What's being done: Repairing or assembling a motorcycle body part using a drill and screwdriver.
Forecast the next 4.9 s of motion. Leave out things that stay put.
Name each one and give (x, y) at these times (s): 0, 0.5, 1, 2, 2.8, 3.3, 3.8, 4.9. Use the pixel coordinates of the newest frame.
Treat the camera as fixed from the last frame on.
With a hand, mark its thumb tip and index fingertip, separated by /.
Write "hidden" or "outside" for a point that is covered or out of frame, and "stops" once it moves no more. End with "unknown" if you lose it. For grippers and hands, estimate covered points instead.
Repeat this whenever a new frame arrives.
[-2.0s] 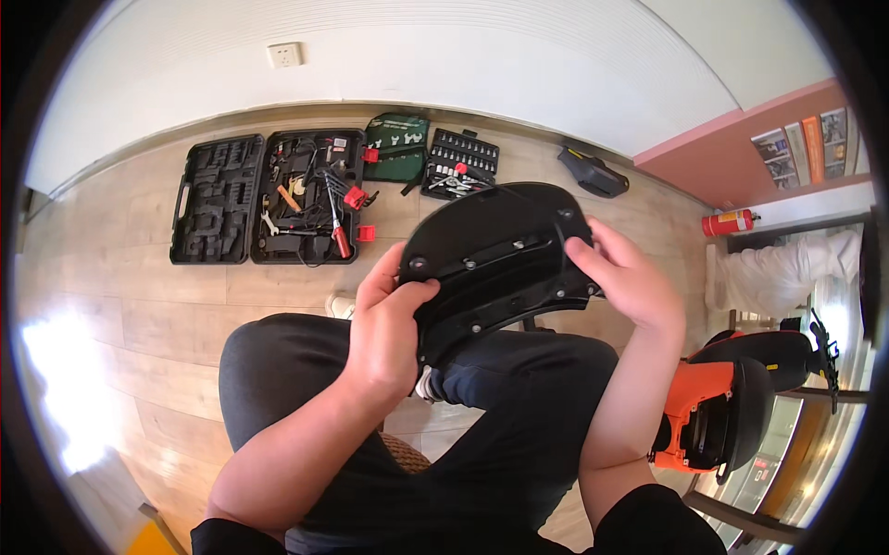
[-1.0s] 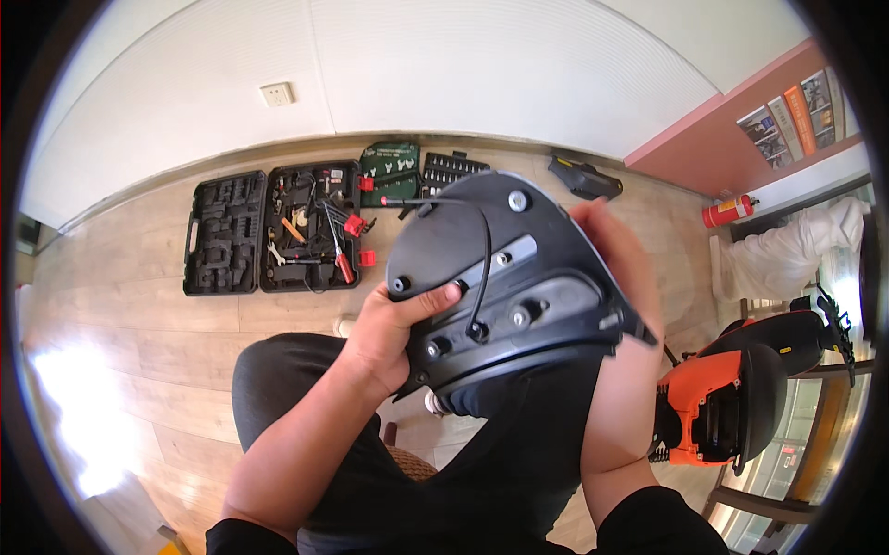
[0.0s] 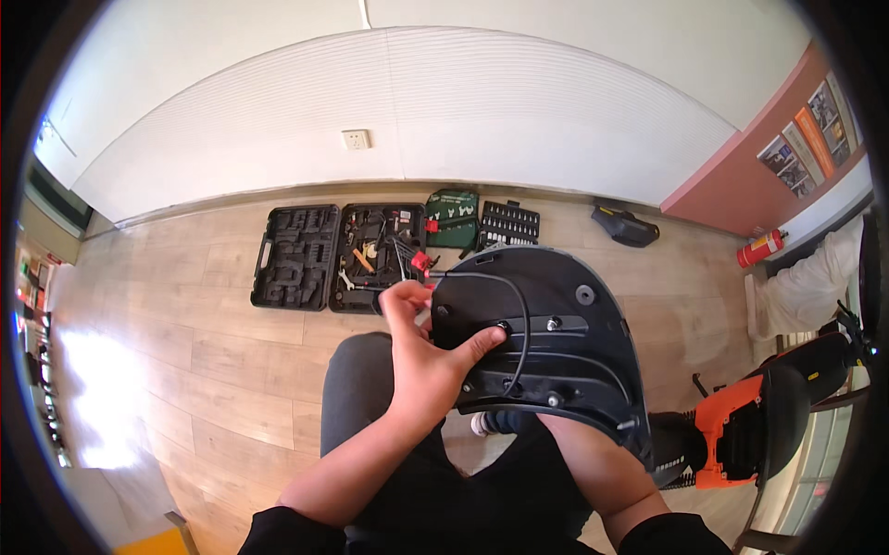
black motorcycle body panel with red tail light: (542, 340) (511, 424) (510, 439) (430, 409) (434, 281) (454, 284) (469, 276) (420, 230)
black cordless drill: hidden (565, 390) (565, 390) (565, 390) (565, 390) (593, 317) (636, 269) (583, 304)
left hand: (503, 336)/(433, 298) (460, 414)/(460, 407) (501, 518)/(471, 434) (444, 458)/(452, 403) (423, 308)/(430, 278) (454, 323)/(446, 293) (467, 312)/(465, 283) (445, 289)/(412, 223)
right hand: (529, 321)/(502, 309) (546, 417)/(512, 401) (511, 448)/(496, 410) (487, 423)/(500, 406) (605, 349)/(606, 351) (554, 370)/(576, 353) (598, 337)/(606, 331) (579, 339)/(568, 321)

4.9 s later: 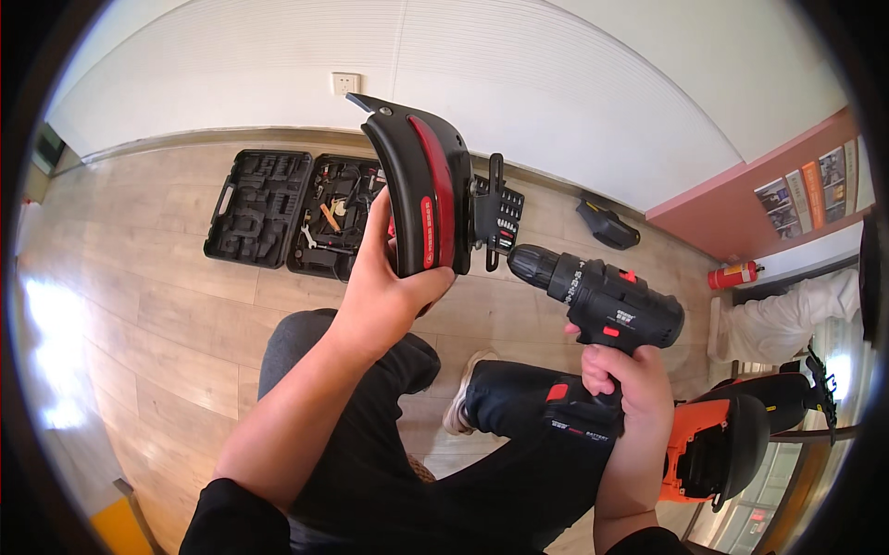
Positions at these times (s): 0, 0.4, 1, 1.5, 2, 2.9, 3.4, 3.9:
black motorcycle body panel with red tail light: (428, 194) (435, 195) (439, 196) (440, 197) (438, 197) (438, 197) (429, 209) (415, 213)
black cordless drill: (608, 316) (598, 339) (592, 330) (588, 341) (565, 341) (534, 337) (686, 333) (786, 353)
left hand: (447, 272)/(416, 184) (454, 275)/(433, 204) (456, 276)/(441, 211) (455, 278)/(441, 211) (455, 277)/(444, 211) (453, 276)/(441, 211) (451, 279)/(437, 215) (440, 264)/(426, 212)
right hand: (588, 352)/(575, 328) (588, 351)/(573, 326) (589, 350)/(577, 336) (589, 353)/(580, 340) (589, 354)/(580, 341) (589, 354)/(580, 338) (588, 354)/(569, 327) (602, 337)/(585, 339)

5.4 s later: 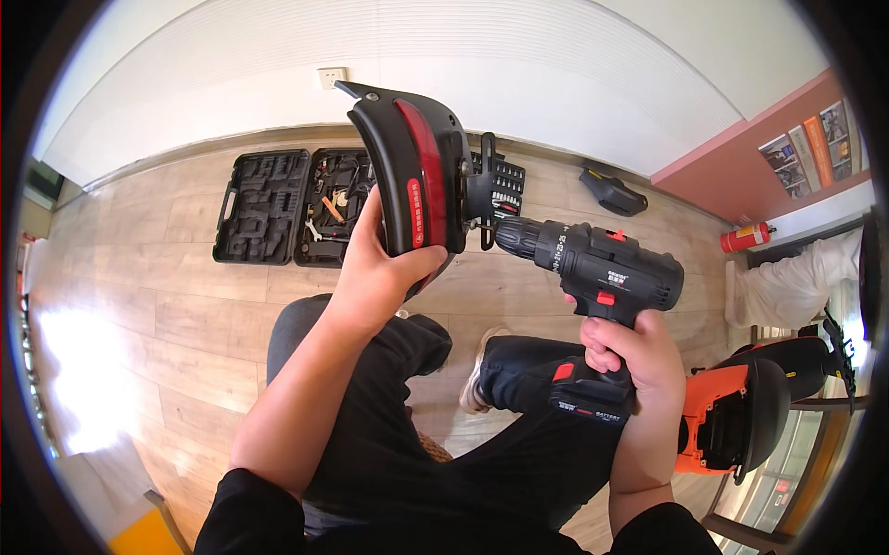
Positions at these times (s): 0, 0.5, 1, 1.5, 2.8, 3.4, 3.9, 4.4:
black motorcycle body panel with red tail light: (420, 180) (418, 178) (420, 180) (423, 179) hidden (431, 189) (396, 193) (421, 206)
black cordless drill: (606, 284) (606, 285) (607, 286) (607, 285) hidden (613, 289) (669, 248) (546, 276)

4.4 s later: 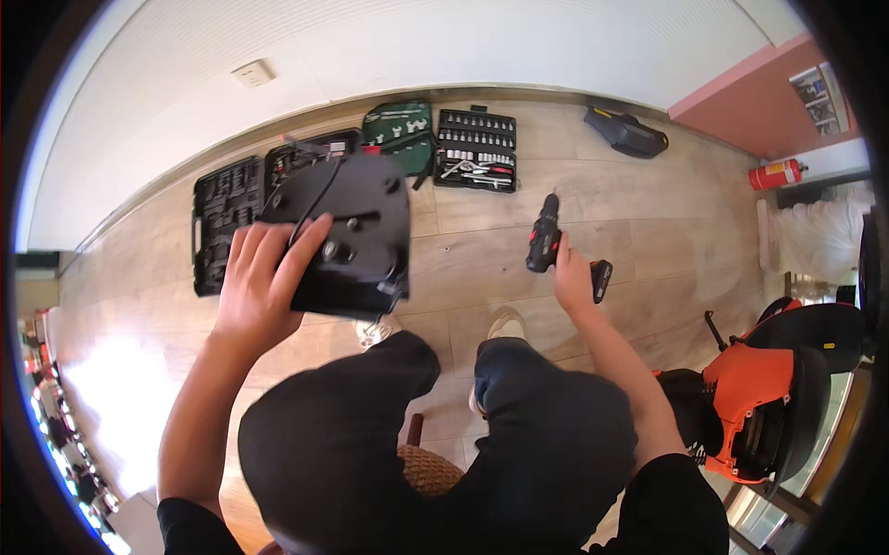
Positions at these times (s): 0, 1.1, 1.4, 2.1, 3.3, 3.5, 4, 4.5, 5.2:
black motorcycle body panel with red tail light: (340, 233) (402, 279) (403, 270) (448, 447) (458, 458) (384, 394) (244, 243) (320, 221) (299, 191)
black cordless drill: (553, 250) (545, 270) (545, 270) (545, 270) (545, 270) (545, 270) (531, 263) (608, 221) (591, 315)
small silver nut: (449, 247) hidden hidden (539, 366) hidden hidden hidden hidden hidden
left hand: (299, 277)/(325, 217) (378, 300)/(396, 277) (376, 292)/(397, 270) (369, 458)/(457, 476) (407, 444)/(430, 467) (369, 415)/(338, 377) (253, 305)/(242, 257) (328, 229)/(329, 197) (330, 258)/(308, 195)
right hand: (557, 264)/(565, 232) (434, 259)/(427, 243) (447, 248)/(440, 237) (565, 430)/(551, 420) (576, 344)/(569, 233) (672, 181)/(663, 165) (532, 287)/(545, 256) (595, 235)/(599, 216) (568, 379)/(546, 321)

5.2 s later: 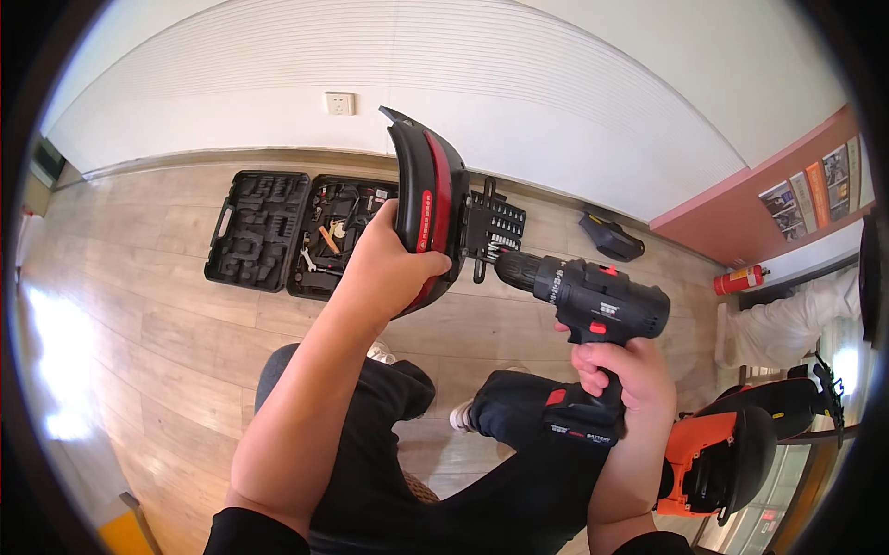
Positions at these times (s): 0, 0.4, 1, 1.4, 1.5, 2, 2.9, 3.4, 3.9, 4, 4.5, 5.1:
black motorcycle body panel with red tail light: (431, 215) (437, 210) (445, 209) (447, 207) (450, 203) (448, 203) (447, 201) (449, 201) (448, 199) (447, 199) (470, 220) (469, 265)
black cordless drill: (597, 314) (594, 309) (592, 313) (590, 315) (589, 315) (587, 316) (586, 319) (587, 320) (586, 319) (585, 320) (569, 360) (581, 369)
left hand: (443, 264)/(428, 220) (450, 265)/(433, 218) (457, 268)/(441, 219) (457, 266)/(443, 218) (458, 264)/(443, 219) (456, 266)/(442, 220) (456, 263)/(441, 222) (456, 267)/(445, 222) (457, 267)/(444, 222) (455, 264)/(443, 221) (462, 294)/(453, 242) (466, 308)/(462, 269)
right hand: (582, 352)/(567, 326) (580, 348)/(563, 325) (575, 350)/(559, 329) (568, 350)/(557, 328) (569, 349)/(557, 328) (566, 349)/(559, 337) (564, 351)/(562, 340) (565, 352)/(562, 340) (565, 352)/(562, 339) (564, 352)/(561, 339) (570, 383)/(564, 337) (583, 384)/(573, 347)

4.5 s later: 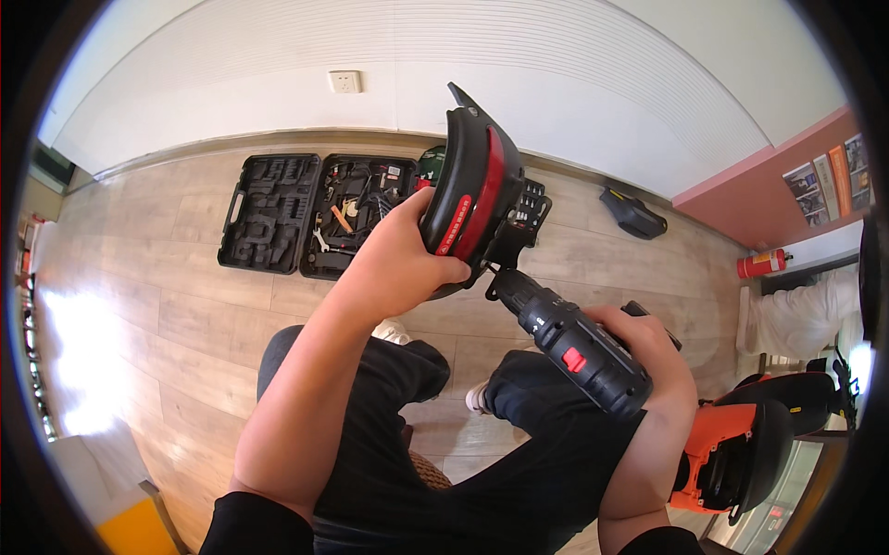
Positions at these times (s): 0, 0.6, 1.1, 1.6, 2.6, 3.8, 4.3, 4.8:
black motorcycle body panel with red tail light: (476, 194) (477, 243) (473, 239) (480, 249) (478, 258) (473, 274) (481, 306) (432, 335)
black cordless drill: (583, 347) (595, 357) (586, 356) (606, 349) (615, 351) (615, 354) (633, 408) (648, 504)
left hand: (468, 274)/(459, 217) (473, 289)/(470, 247) (466, 288)/(466, 243) (477, 293)/(482, 254) (482, 285)/(479, 247) (473, 284)/(486, 267) (482, 349)/(488, 302) (438, 395)/(423, 343)
right hand: (584, 372)/(580, 322) (598, 373)/(588, 333) (597, 369)/(582, 328) (611, 382)/(597, 335) (616, 361)/(605, 324) (621, 366)/(612, 331) (655, 421)/(633, 384) (675, 497)/(662, 459)

